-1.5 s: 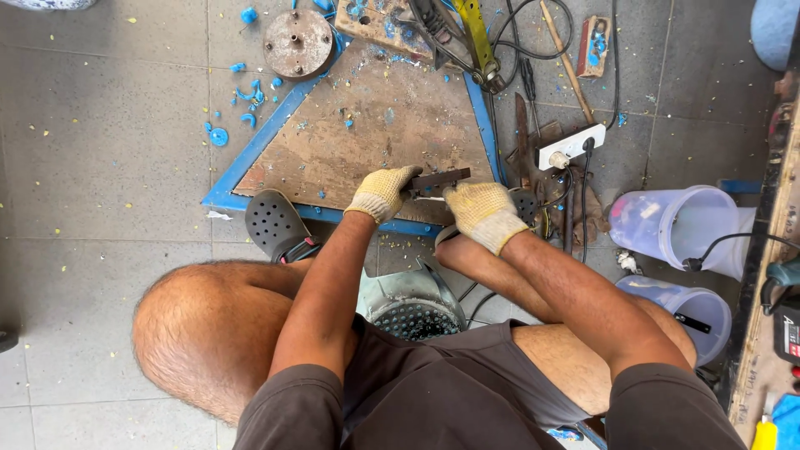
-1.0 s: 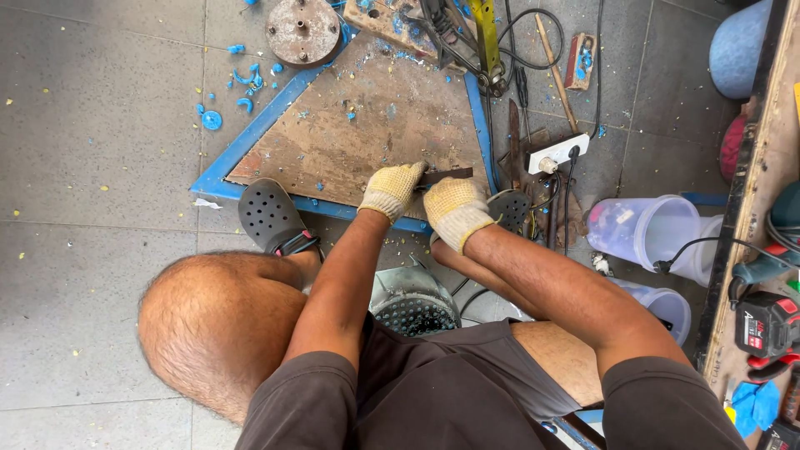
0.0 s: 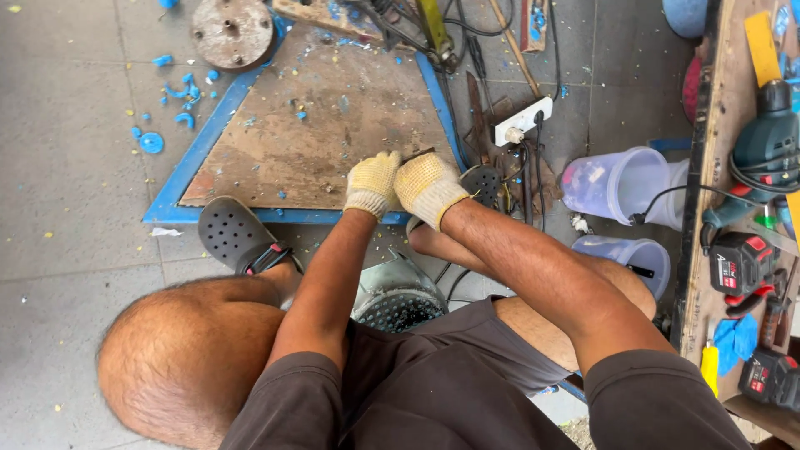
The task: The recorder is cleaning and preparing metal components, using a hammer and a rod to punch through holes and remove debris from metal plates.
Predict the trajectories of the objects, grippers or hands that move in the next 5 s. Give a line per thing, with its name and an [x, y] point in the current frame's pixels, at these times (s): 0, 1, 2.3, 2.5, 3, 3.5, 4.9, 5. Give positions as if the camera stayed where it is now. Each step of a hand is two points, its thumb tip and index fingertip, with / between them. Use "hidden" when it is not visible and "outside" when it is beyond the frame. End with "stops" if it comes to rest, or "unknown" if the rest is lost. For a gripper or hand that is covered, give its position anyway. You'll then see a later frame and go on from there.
rusty metal bracket: [402, 164] [400, 161] hidden hidden [361, 158] [399, 144] [405, 167] [406, 164]
silver open-end wrench: hidden hidden hidden hidden hidden [394, 159] [440, 165] [431, 164]
claw hammer: [528, 183] [528, 183] [528, 183] [528, 183] [528, 183] [530, 142] [461, 211] [471, 183]
left hand: [402, 181]/[396, 162] [403, 188]/[386, 172] [378, 196]/[373, 177] [379, 191]/[370, 181] [377, 173]/[358, 161] [396, 155]/[385, 140] [391, 174]/[390, 168] [390, 174]/[390, 168]
right hand: [406, 181]/[409, 179] [424, 189]/[430, 185] [383, 192]/[387, 190] [401, 165]/[404, 136] [529, 169]/[539, 145] [532, 179]/[542, 175] [517, 224]/[497, 184] [521, 214]/[504, 175]

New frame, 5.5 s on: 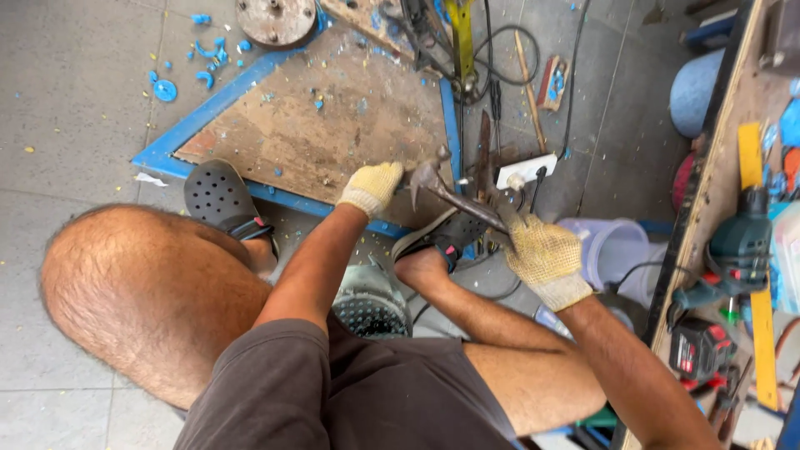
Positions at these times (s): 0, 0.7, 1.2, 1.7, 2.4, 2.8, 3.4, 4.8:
rusty metal bracket: [406, 179] [408, 174] [415, 176] [388, 172] [351, 166] [357, 167] [349, 158] [346, 165]
silver open-end wrench: [431, 182] [424, 184] [429, 186] [461, 213] [397, 174] [395, 175] [393, 170] [399, 166]
claw hammer: [465, 204] [531, 142] [516, 161] [556, 192] [485, 157] [471, 171] [467, 175] [418, 209]
left hand: [392, 180]/[393, 174] [387, 183]/[389, 172] [428, 169]/[422, 137] [413, 155]/[409, 153] [332, 168]/[330, 152] [345, 178]/[342, 162] [337, 173]/[329, 161] [351, 168]/[354, 155]
right hand: [494, 244]/[502, 206] [459, 182]/[490, 183] [445, 170]/[453, 178] [492, 186]/[493, 192] [438, 153]/[437, 163] [435, 161]/[430, 169] [429, 164]/[423, 171] [440, 242]/[442, 247]

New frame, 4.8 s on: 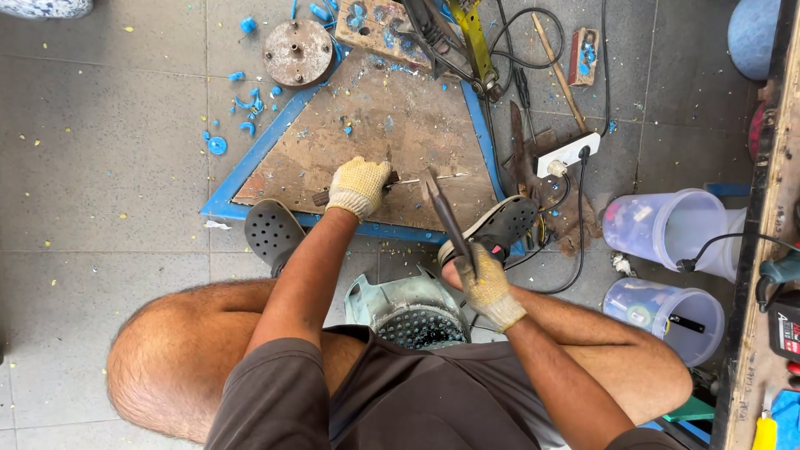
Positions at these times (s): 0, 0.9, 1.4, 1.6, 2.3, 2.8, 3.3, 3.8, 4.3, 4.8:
silver open-end wrench: [425, 179] [407, 186] [391, 189] [388, 192] [393, 190] hidden hidden hidden hidden [406, 184]
claw hammer: [448, 219] [458, 202] [442, 177] [440, 168] [438, 164] [439, 162] [440, 164] [436, 162] [437, 161] [450, 163]
right hand: [475, 248]/[479, 252] [440, 241]/[432, 252] [406, 179]/[406, 185] [401, 175]/[404, 178] [404, 179]/[402, 183] [405, 182]/[405, 183] [403, 181]/[403, 183] [398, 177]/[399, 182] [399, 180]/[401, 182] [433, 196]/[446, 203]

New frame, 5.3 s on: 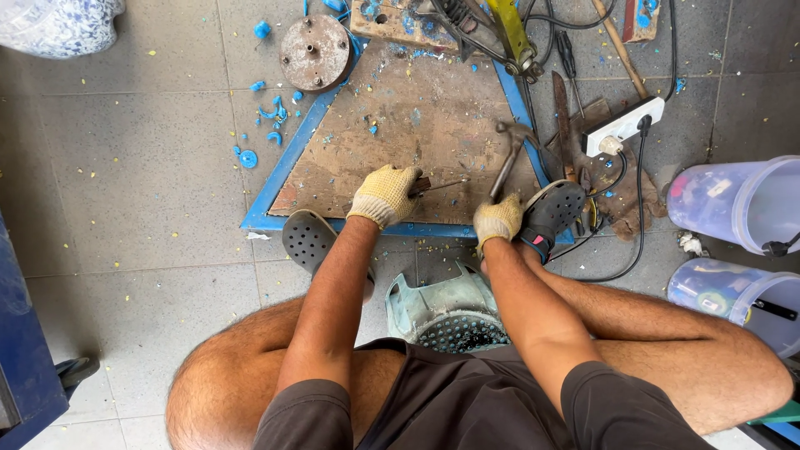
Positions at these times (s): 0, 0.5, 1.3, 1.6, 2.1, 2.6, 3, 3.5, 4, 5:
silver open-end wrench: [442, 185] [436, 187] [468, 189] [457, 180] [461, 191] [460, 191] [459, 194] [467, 195] [466, 195] [462, 188]
claw hammer: [508, 165] [495, 163] [495, 163] [495, 163] [495, 163] [495, 163] [510, 161] [523, 219] [516, 204] [536, 192]
right hand: [490, 196]/[508, 193] [435, 178]/[429, 183] [441, 187]/[448, 190] [432, 181]/[446, 184] [433, 188]/[439, 184] [479, 184]/[507, 174] [503, 175]/[520, 176] [552, 231]/[554, 191] [538, 216]/[544, 191] [512, 208]/[522, 205]

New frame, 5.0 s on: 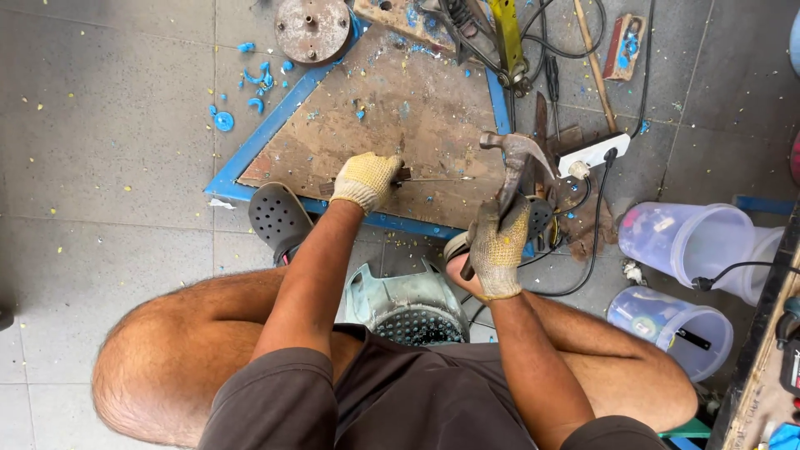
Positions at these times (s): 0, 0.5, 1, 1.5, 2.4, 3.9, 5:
silver open-end wrench: [436, 180] [435, 177] [433, 172] [432, 163] [421, 169] [403, 174] [432, 165]
claw hammer: [509, 188] [500, 190] [479, 196] [462, 196] [452, 189] [461, 177] [461, 177]
right hand: [483, 203]/[493, 202] [474, 201]/[480, 202] [455, 197]/[466, 198] [440, 203]/[444, 207] [434, 200]/[443, 205] [423, 155]/[424, 170] [426, 161]/[425, 162]

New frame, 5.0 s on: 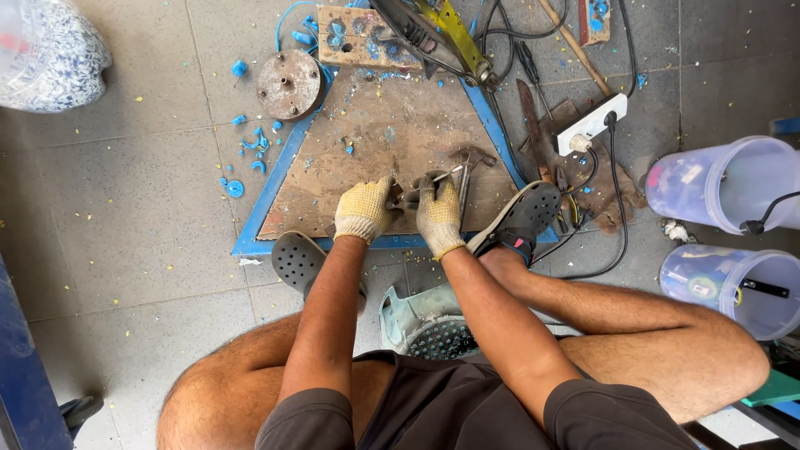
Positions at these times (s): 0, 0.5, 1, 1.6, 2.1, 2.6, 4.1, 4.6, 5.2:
rusty metal bracket: [392, 195] [395, 195] [397, 194] [394, 194] [397, 198] [397, 195] [388, 193] [376, 201] [367, 194]
silver open-end wrench: [434, 180] [438, 177] [443, 182] [437, 184] [437, 189] [434, 188] [429, 185] [450, 219] [435, 176]
claw hammer: [464, 188] [464, 188] [464, 188] [475, 181] [461, 215] [459, 210] [468, 190] stops
left hand: [399, 214]/[388, 186] [400, 209]/[389, 188] [392, 205]/[388, 187] [390, 205]/[386, 191] [389, 207]/[389, 195] [390, 205]/[389, 193] [384, 205]/[382, 188] [375, 205]/[371, 189] [352, 212]/[347, 193]
right hand: [427, 178]/[427, 178] [428, 178]/[424, 179] [437, 185]/[431, 185] [463, 199]/[477, 196] [459, 224]/[465, 204] [448, 222]/[461, 226] [424, 183]/[426, 178] [461, 198]/[450, 206] [435, 167]/[428, 170]

